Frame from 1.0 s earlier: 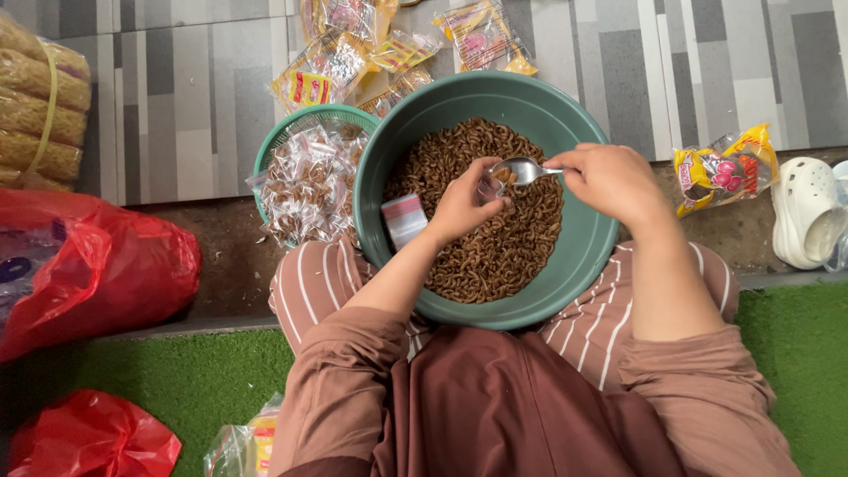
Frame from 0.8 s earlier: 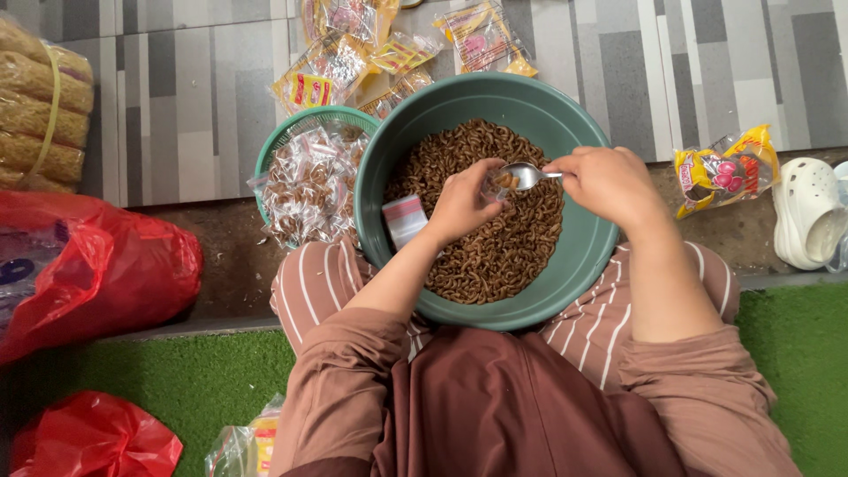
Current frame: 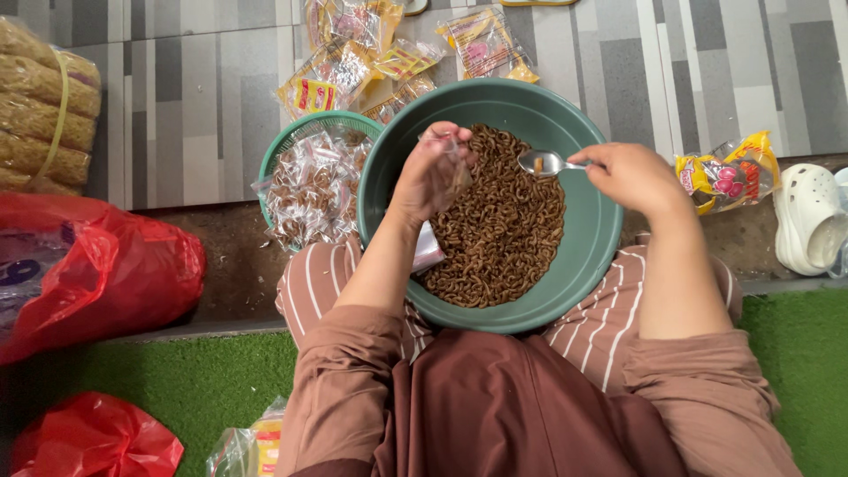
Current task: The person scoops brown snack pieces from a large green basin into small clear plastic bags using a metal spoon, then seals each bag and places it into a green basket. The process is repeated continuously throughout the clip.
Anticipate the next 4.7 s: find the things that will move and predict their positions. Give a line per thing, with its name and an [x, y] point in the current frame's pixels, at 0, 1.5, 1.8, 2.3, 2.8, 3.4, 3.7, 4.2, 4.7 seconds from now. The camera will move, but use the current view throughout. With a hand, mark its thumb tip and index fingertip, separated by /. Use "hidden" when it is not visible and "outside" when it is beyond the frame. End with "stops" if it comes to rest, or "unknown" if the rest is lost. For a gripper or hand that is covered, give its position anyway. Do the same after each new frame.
metal spoon: [551, 163] [532, 221] stops
small clear zip bag: [453, 159] [502, 142] [497, 139] [489, 149] [494, 163] [487, 166] [503, 154] stops
left hand: [439, 142]/[452, 130] [484, 167]/[473, 135] [487, 170]/[486, 161] [482, 162]/[486, 161] [482, 163]/[489, 163] [475, 155]/[487, 150] [491, 175]/[499, 167] [473, 154]/[495, 154] [489, 175]/[496, 152]
right hand: [593, 172]/[576, 159] [495, 172]/[485, 161] [503, 168]/[495, 158] [500, 172]/[489, 173] [499, 167]/[487, 170] [513, 156]/[505, 150] [528, 140]/[522, 134] [530, 142]/[524, 135] [508, 164]/[505, 154]

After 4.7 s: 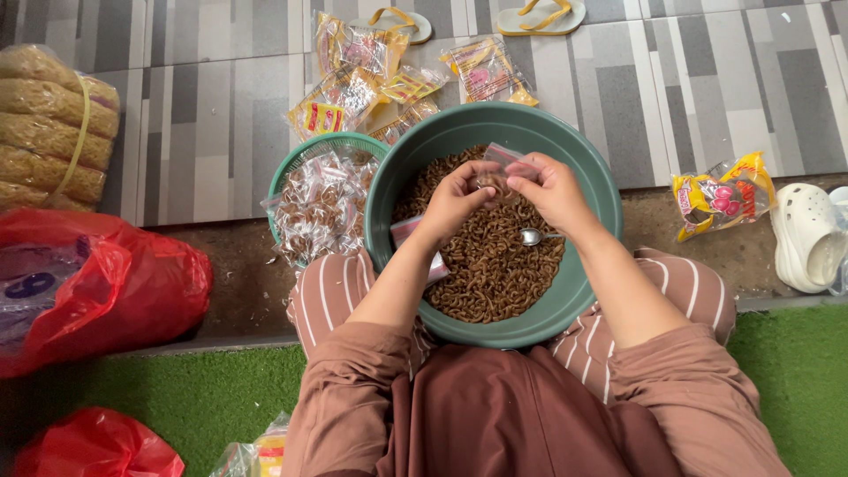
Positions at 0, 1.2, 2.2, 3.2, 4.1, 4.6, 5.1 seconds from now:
left hand: [492, 190]/[498, 169] [490, 188]/[487, 188] [491, 187]/[492, 189] [486, 182]/[482, 186] [496, 188]/[491, 193] [495, 189]/[498, 188] [505, 195]/[511, 189]
right hand: [510, 180]/[507, 171] [500, 186]/[493, 174] [502, 180]/[500, 172] [515, 173]/[504, 161] [503, 191]/[500, 196] [506, 185]/[499, 185] [513, 175]/[501, 175]

